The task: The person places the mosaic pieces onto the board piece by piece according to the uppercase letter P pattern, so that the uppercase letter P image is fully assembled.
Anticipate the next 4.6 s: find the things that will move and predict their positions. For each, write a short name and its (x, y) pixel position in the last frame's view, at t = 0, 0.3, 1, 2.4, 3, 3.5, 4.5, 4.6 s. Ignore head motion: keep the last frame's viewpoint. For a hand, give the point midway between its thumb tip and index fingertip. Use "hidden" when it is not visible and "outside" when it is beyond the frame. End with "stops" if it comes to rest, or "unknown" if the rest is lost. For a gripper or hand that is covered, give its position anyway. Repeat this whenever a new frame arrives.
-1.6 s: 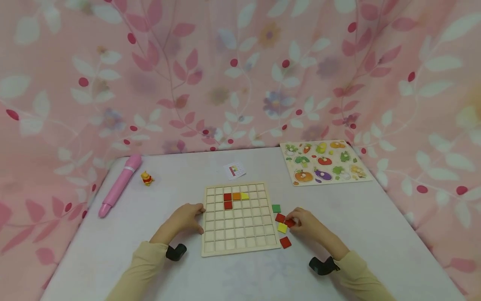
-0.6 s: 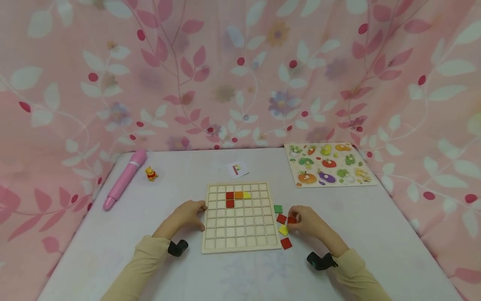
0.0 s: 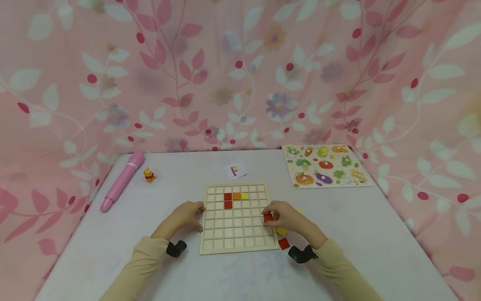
red square tile: (268, 217) (256, 212) (232, 212) stops
right hand: (262, 221) (251, 214) (227, 214) (228, 214) (226, 214) (236, 209) (270, 207) (272, 210)

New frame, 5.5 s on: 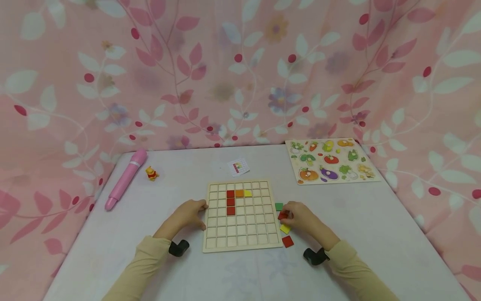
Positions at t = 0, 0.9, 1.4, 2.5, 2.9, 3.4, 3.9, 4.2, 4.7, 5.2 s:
red square tile: (283, 216) (283, 216) (280, 211) (263, 195) (255, 196) (241, 201) (235, 213) (233, 219) stops
right hand: (280, 220) (280, 219) (276, 213) (258, 197) (251, 197) (237, 203) (231, 217) (229, 222) stops

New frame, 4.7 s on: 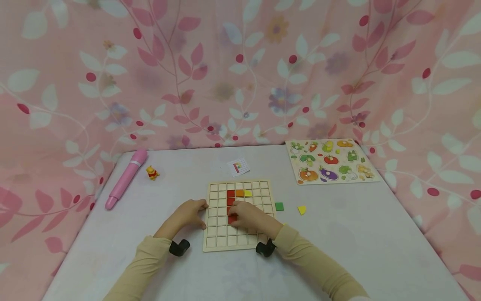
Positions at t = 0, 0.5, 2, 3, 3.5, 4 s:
right hand: (227, 223) (227, 223) (257, 214) (281, 233) (280, 237) (280, 237)

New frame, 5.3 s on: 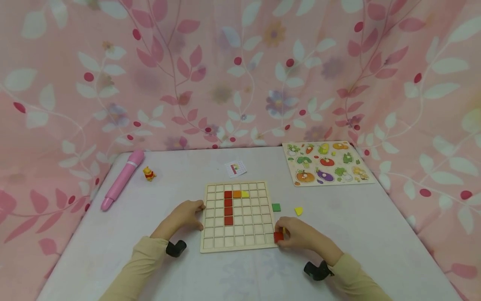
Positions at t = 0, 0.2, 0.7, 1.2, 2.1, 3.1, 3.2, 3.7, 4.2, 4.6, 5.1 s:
red square tile: (279, 237) (273, 236) (255, 234) (240, 229) (230, 229) stops
right hand: (275, 241) (270, 239) (251, 236) (236, 233) (225, 232) (225, 233) (225, 233) (241, 222) (264, 211) (274, 215) (275, 213)

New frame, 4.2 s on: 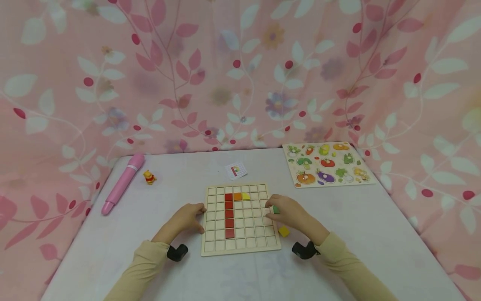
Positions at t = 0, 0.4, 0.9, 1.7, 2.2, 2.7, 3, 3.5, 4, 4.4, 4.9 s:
green square tile: (276, 210) (276, 210) (278, 209) (278, 210) (271, 205) (252, 205) (246, 211) (241, 212) stops
right hand: (265, 213) (275, 217) (276, 215) (275, 214) (268, 208) (248, 207) (241, 214) (236, 215) (234, 215) (240, 205) (268, 186)

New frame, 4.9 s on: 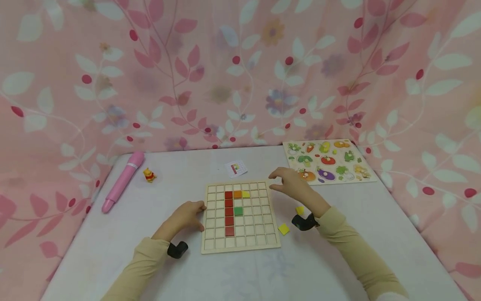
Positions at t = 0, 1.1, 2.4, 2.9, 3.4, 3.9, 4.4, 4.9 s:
yellow triangular tile: (300, 210) (300, 210) (297, 213) (292, 213) (283, 212) (280, 211) (262, 210) (250, 211)
right hand: (268, 184) (292, 203) (296, 216) (292, 215) (282, 214) (278, 214) (259, 212) (247, 212)

